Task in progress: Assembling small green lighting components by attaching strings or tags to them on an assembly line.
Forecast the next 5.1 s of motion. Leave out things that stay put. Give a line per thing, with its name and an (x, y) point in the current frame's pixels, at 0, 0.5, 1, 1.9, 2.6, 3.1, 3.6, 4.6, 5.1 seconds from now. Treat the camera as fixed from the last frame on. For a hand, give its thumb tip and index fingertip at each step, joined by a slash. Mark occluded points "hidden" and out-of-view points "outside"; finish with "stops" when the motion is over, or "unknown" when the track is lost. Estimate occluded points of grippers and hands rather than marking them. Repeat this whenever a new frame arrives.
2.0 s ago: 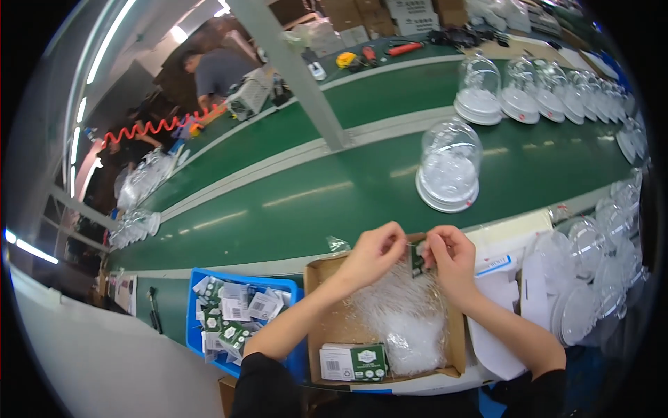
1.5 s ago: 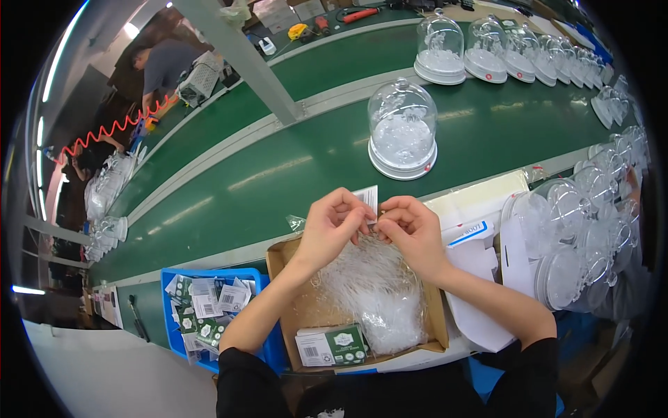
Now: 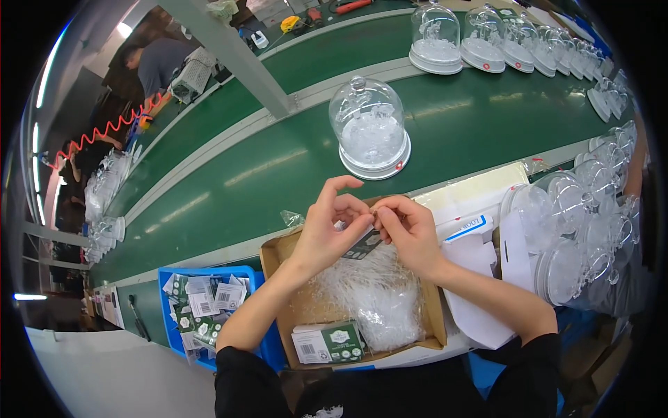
green and white paper tag: (363, 243) (364, 239) (363, 237) (357, 226) (373, 243) (377, 237) (376, 240) (370, 237) (367, 218)
left hand: (369, 216)/(358, 184) (367, 216)/(365, 203) (365, 215)/(367, 207) (361, 214)/(365, 204) (360, 217)/(365, 209) (362, 221)/(361, 214) (360, 218)/(358, 212) (359, 207)/(359, 209) (366, 199)/(360, 178)
right hand: (381, 211)/(373, 212) (380, 213)/(373, 213) (376, 217)/(372, 215) (380, 208)/(373, 211) (372, 214)/(364, 224) (373, 215)/(370, 211) (372, 216)/(369, 212) (366, 208)/(364, 205) (360, 176)/(356, 174)

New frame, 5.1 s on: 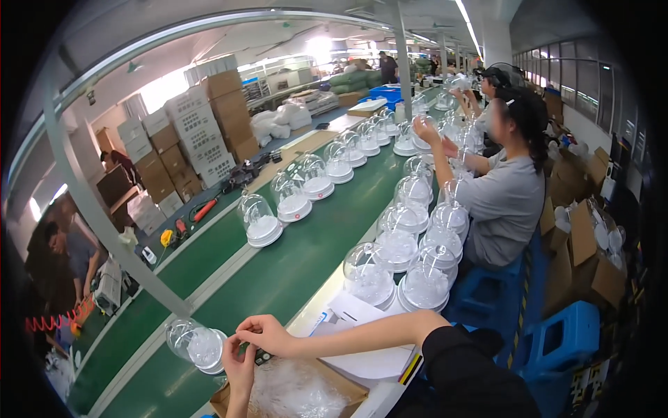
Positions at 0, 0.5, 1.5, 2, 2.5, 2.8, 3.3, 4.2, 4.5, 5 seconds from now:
green and white paper tag: (261, 355) (217, 351) (172, 345) (150, 346) (151, 362) (151, 363) (154, 375) hidden hidden hidden
clear dome light with white base: (196, 345) (196, 345) (196, 345) (196, 345) (196, 345) (196, 345) (196, 345) (196, 345) (196, 345) (173, 379)
left hand: (254, 345)/(244, 334) (215, 338)/(211, 325) (164, 335)/(162, 330) (157, 331)/(154, 324) (151, 343)/(150, 337) (151, 345)/(151, 342) (154, 355)/(148, 347) (157, 349)/(157, 342) (151, 366)/(147, 356) (138, 369)/(135, 365)
right hand: (240, 332)/(239, 332) (218, 321)/(217, 322) (175, 325)/(178, 324) (164, 316)/(165, 315) (156, 329)/(157, 327) (161, 335)/(162, 333) (163, 341)/(164, 337) (158, 344)/(162, 340) (150, 365)/(152, 359) (160, 358)/(162, 357)

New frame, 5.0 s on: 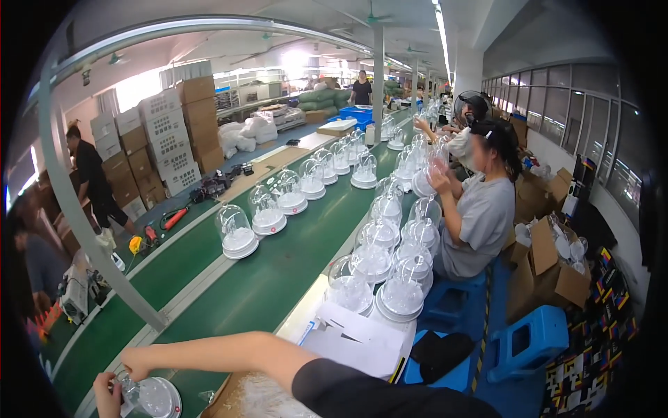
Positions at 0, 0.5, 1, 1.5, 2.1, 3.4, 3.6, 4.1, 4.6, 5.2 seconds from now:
green and white paper tag: hidden hidden (68, 308) (76, 316) (86, 326) (71, 338) (71, 338) (71, 338) (71, 338) hidden
clear dome light with white base: (151, 397) (122, 369) (105, 321) (115, 325) (104, 333) (86, 342) stops
pale green drink cup: hidden hidden hidden hidden hidden (171, 156) (171, 156) (171, 156) (200, 245) (207, 246)
left hand: (116, 387)/(112, 382) (85, 342)/(82, 339) (81, 310)/(79, 310) (94, 302)/(84, 295) (122, 334)/(117, 334) (221, 366)/(216, 355) (207, 332)/(200, 323) (181, 258)/(166, 257) (186, 243)/(180, 233) (165, 230)/(165, 229)
right hand: (139, 375)/(141, 373) (259, 332)/(251, 317) (259, 343)/(243, 312) (260, 348)/(236, 316) (250, 353)/(230, 323) (227, 317)/(223, 301) (216, 293)/(215, 273) (199, 257)/(213, 231) (207, 264)/(221, 239) (211, 248)/(215, 234)

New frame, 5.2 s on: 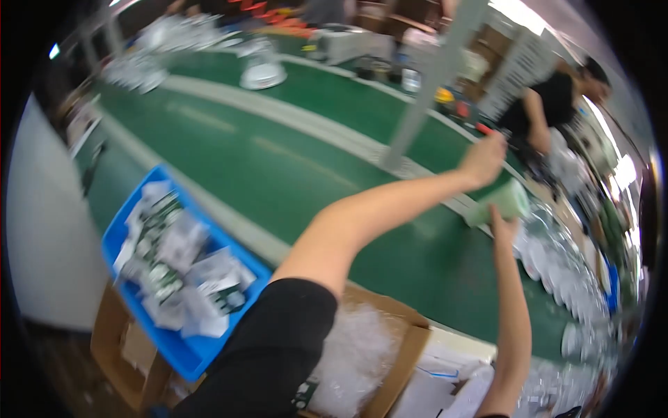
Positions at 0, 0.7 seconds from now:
pale green drink cup: (499, 205) (290, 340)
left hand: (503, 145)/(500, 144) (367, 326)/(371, 196)
right hand: (491, 204)/(502, 200) (382, 311)/(390, 262)

